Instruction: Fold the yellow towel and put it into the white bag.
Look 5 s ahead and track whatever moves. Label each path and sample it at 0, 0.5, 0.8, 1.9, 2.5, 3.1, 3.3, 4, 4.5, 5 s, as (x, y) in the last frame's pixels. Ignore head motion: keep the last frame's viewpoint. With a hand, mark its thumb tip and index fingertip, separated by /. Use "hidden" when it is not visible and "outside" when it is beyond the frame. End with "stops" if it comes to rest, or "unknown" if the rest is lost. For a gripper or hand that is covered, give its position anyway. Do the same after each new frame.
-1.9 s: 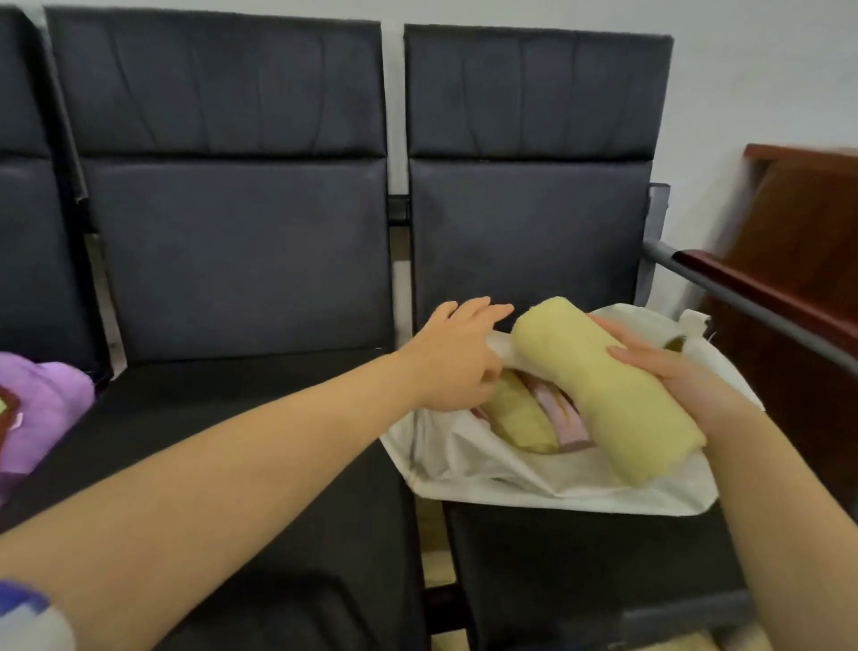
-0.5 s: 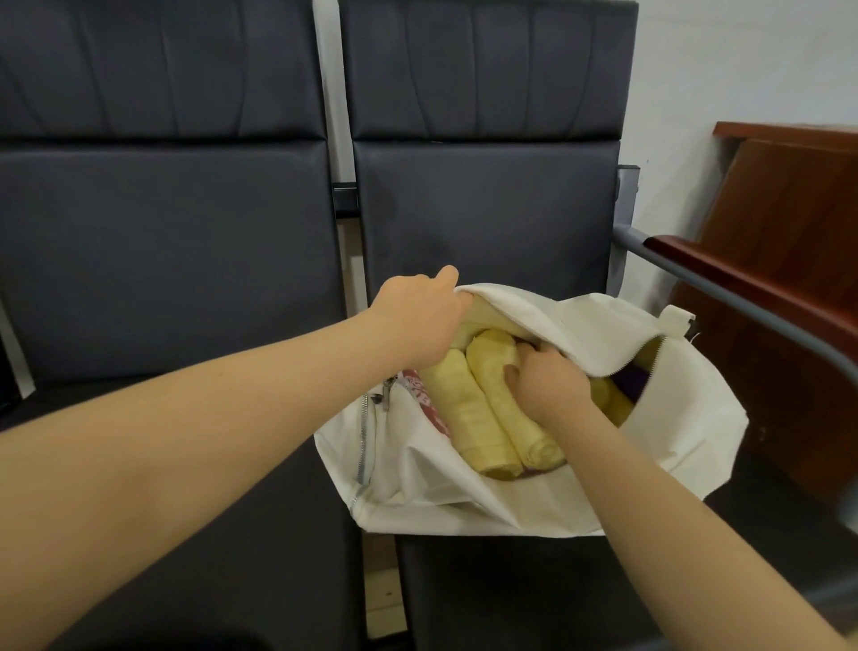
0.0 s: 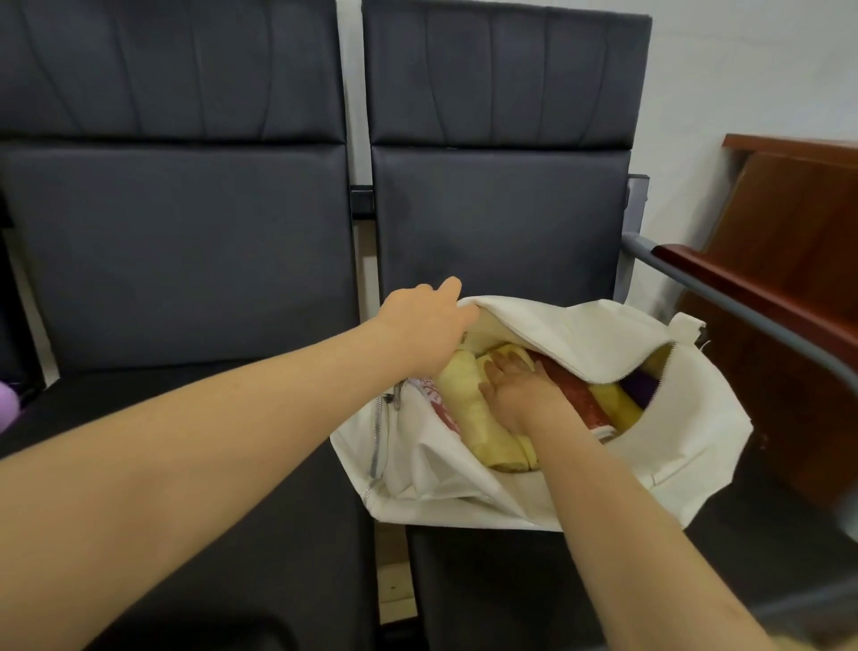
pale yellow rolled towel: (516, 396) (486, 423) (451, 453) stops
white zippered bag: (543, 430) outside stops
left hand: (429, 328)/(461, 307) (327, 328)/(329, 297) (35, 424)/(31, 396) outside outside unknown
right hand: (485, 382)/(489, 356) (352, 346)/(351, 352) (59, 429)/(68, 405) outside outside outside (235, 161)/(241, 165) (283, 587)/(349, 547) (280, 625)/(314, 603) (299, 410)/(300, 409)

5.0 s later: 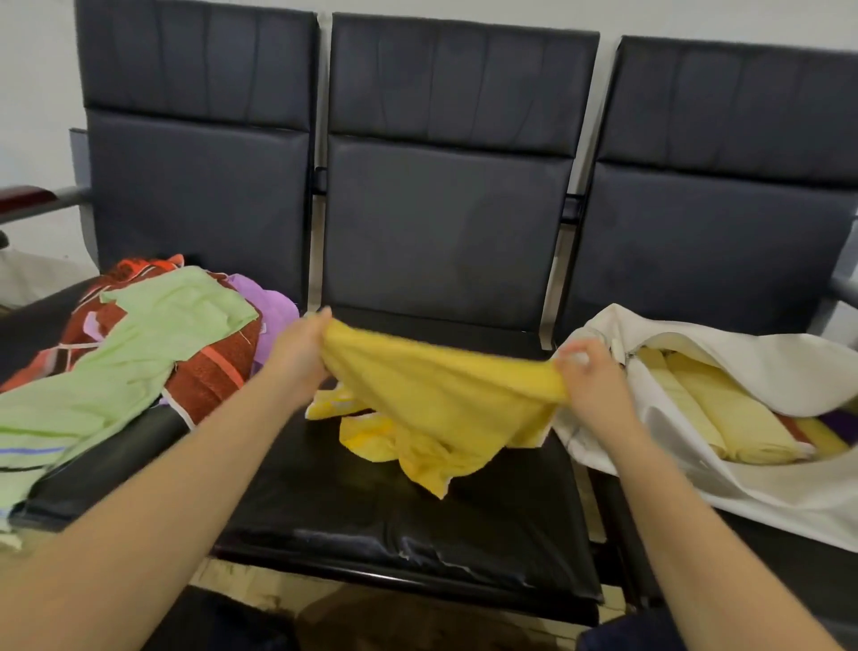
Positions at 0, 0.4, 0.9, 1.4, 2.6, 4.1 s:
bright yellow patterned towel: (440, 400) (435, 307) (419, 293) (440, 273) (441, 275) (444, 265)
left hand: (332, 306)/(338, 319) (310, 169)/(317, 150) (261, 142)/(263, 122) (243, 119)/(249, 118) (399, 205)/(401, 157) (392, 136)/(384, 132)
right hand: (567, 355)/(561, 357) (574, 182)/(591, 172) (595, 193)/(592, 162) (630, 123)/(642, 178) (493, 132)/(479, 127) (540, 153)/(526, 151)

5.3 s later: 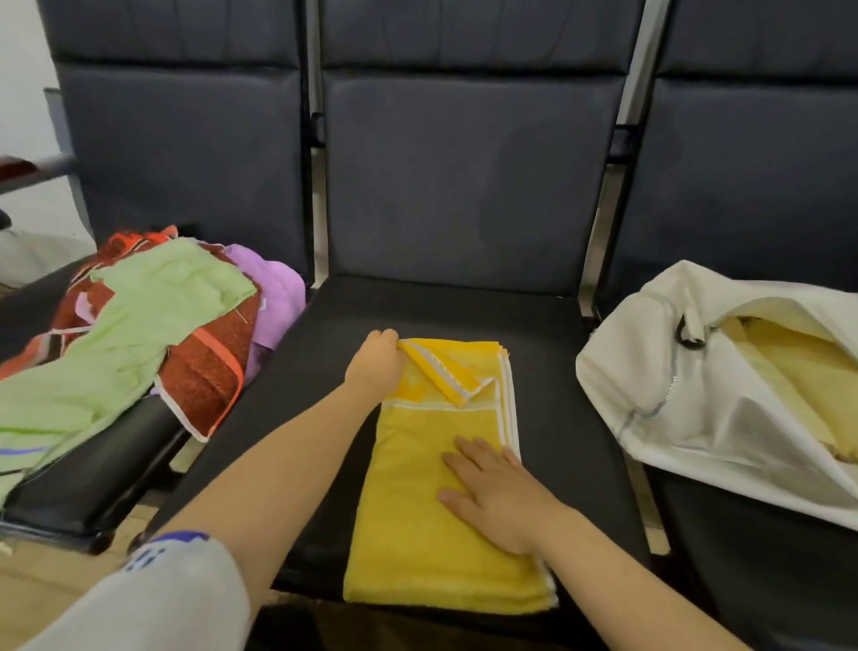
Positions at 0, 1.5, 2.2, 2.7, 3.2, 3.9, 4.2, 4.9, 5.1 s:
bright yellow patterned towel: (442, 477) (443, 475) (449, 440) (438, 401) (436, 406) (444, 414) (451, 412) (447, 411) (441, 411)
left hand: (399, 349)/(393, 345) (454, 346)/(462, 332) (443, 463)/(437, 410) (425, 512)/(412, 473) (375, 497)/(401, 478) (379, 443)/(367, 448) (402, 446)/(384, 441) (400, 481)/(399, 460) (381, 446)/(377, 446)
right hand: (439, 492)/(441, 447) (448, 489)/(439, 450) (453, 493)/(477, 475) (463, 504)/(477, 472) (483, 505)/(477, 484) (493, 454)/(493, 454) (497, 464)/(508, 456) (491, 455)/(507, 477) (491, 493)/(485, 464)

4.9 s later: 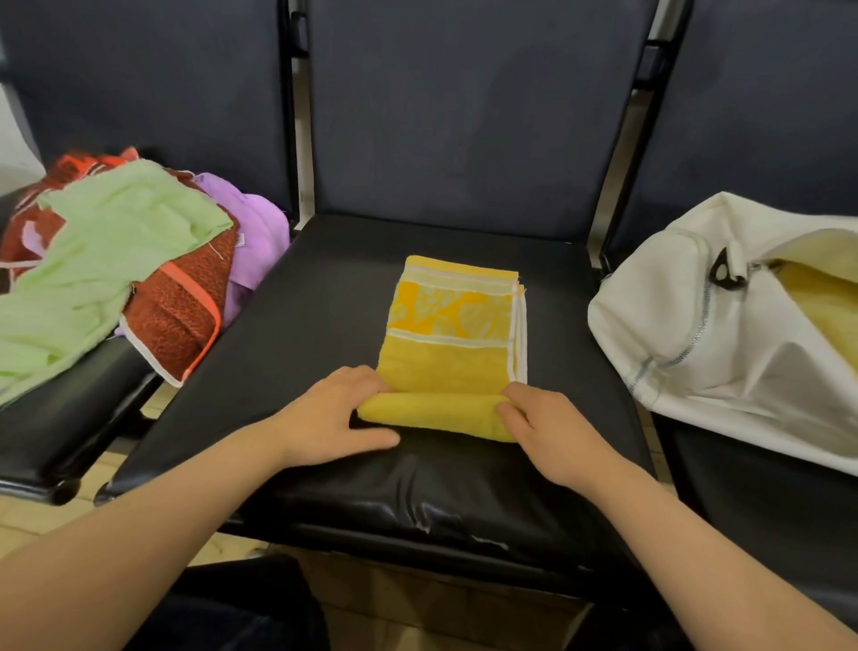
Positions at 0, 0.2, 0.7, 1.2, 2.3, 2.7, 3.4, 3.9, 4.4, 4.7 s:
bright yellow patterned towel: (450, 356) (443, 357) (449, 374) (451, 369) (442, 403) (441, 407) (460, 418) (448, 356) (461, 357) (495, 359)
left hand: (399, 428)/(397, 408) (377, 393)/(372, 393) (390, 391)/(369, 383) (386, 396)/(389, 388) (387, 379)/(382, 380) (408, 380)/(395, 378) (411, 436)/(417, 379) (413, 364)/(443, 344) (473, 322)/(477, 342) (467, 307)/(504, 336)
right hand: (497, 403)/(513, 425) (496, 442)/(490, 413) (497, 413)/(507, 400) (498, 410)/(492, 394) (496, 398)/(499, 387) (491, 404)/(478, 393) (479, 404)/(484, 406) (479, 364)/(471, 376) (472, 393)/(452, 372) (509, 351)/(469, 354)

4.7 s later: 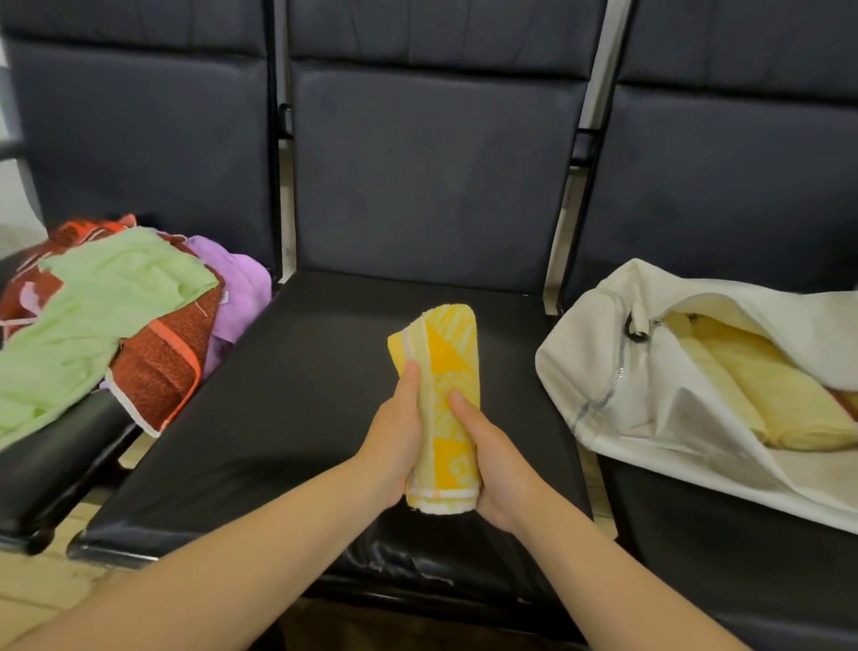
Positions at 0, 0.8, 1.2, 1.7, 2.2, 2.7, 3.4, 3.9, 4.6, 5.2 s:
bright yellow patterned towel: (440, 407) (631, 348) (856, 320) outside (717, 363) (673, 341) (668, 343) (688, 340) outside (812, 348)
white zippered bag: (717, 392) (717, 392) (717, 392) (774, 407) (821, 395) (833, 394) outside outside outside outside
left hand: (415, 361)/(451, 385) (614, 238)/(629, 289) (692, 247)/(693, 266) (780, 259)/(792, 251) (749, 234)/(793, 239) (751, 252)/(790, 253) (740, 265)/(804, 248) (747, 268)/(794, 248) (742, 245)/(793, 211) (744, 264)/(794, 228)
right hand: (447, 400)/(417, 403) (669, 315)/(583, 312) outside outside/(857, 351) (711, 313)/(711, 321) (665, 335)/(694, 306) (665, 346)/(682, 305) (704, 350)/(723, 334) outside (787, 363)/(805, 326)

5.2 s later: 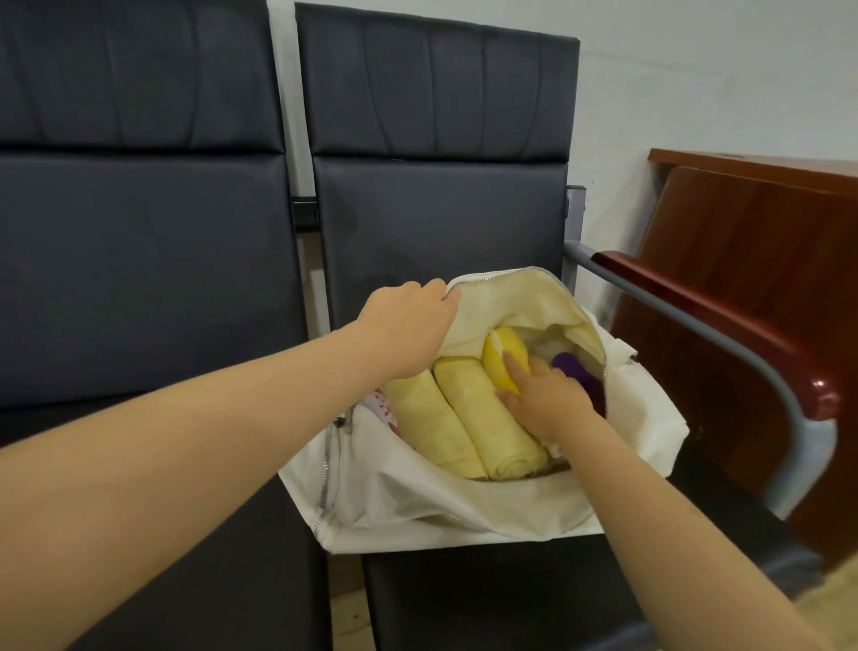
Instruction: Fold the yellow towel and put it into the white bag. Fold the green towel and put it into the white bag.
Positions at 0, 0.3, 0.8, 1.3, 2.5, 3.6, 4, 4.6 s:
bright yellow patterned towel: (516, 369) (528, 373) (546, 372) (571, 378) hidden hidden hidden hidden
white zippered bag: (485, 427) (484, 427) (478, 419) (484, 428) outside stops
left hand: (419, 321)/(450, 279) (418, 319)/(451, 275) (414, 310)/(452, 270) (449, 325)/(441, 306) outside outside outside outside
right hand: (500, 389)/(510, 349) (495, 382)/(498, 348) (544, 371)/(534, 326) (555, 372)/(560, 339) outside outside (98, 596)/(117, 608) (159, 420)/(146, 426)

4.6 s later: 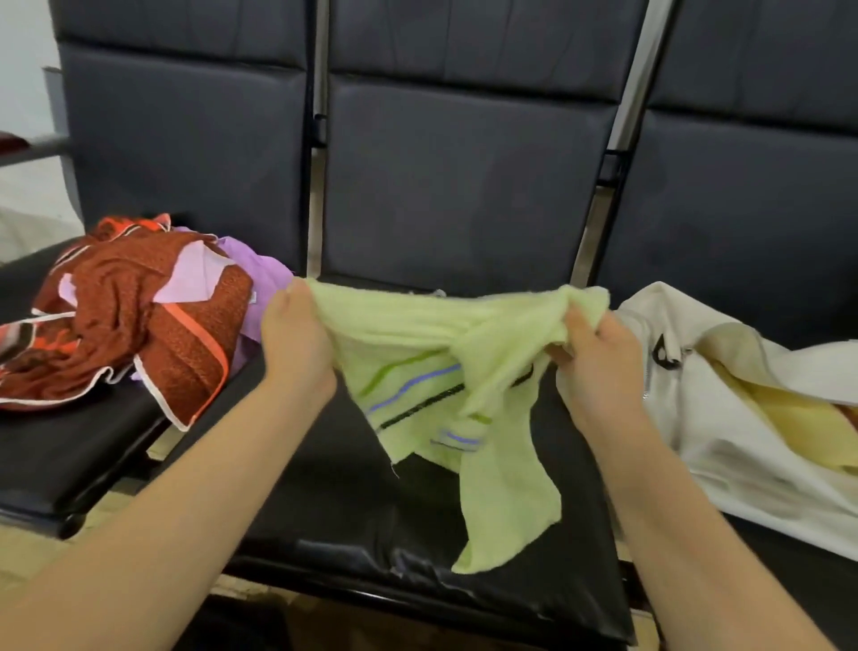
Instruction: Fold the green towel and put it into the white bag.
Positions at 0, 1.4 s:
light green striped towel: (456, 383) (468, 177)
left hand: (303, 281)/(319, 295) (310, 61)/(308, 72)
right hand: (560, 308)/(542, 309) (662, 86)/(686, 43)

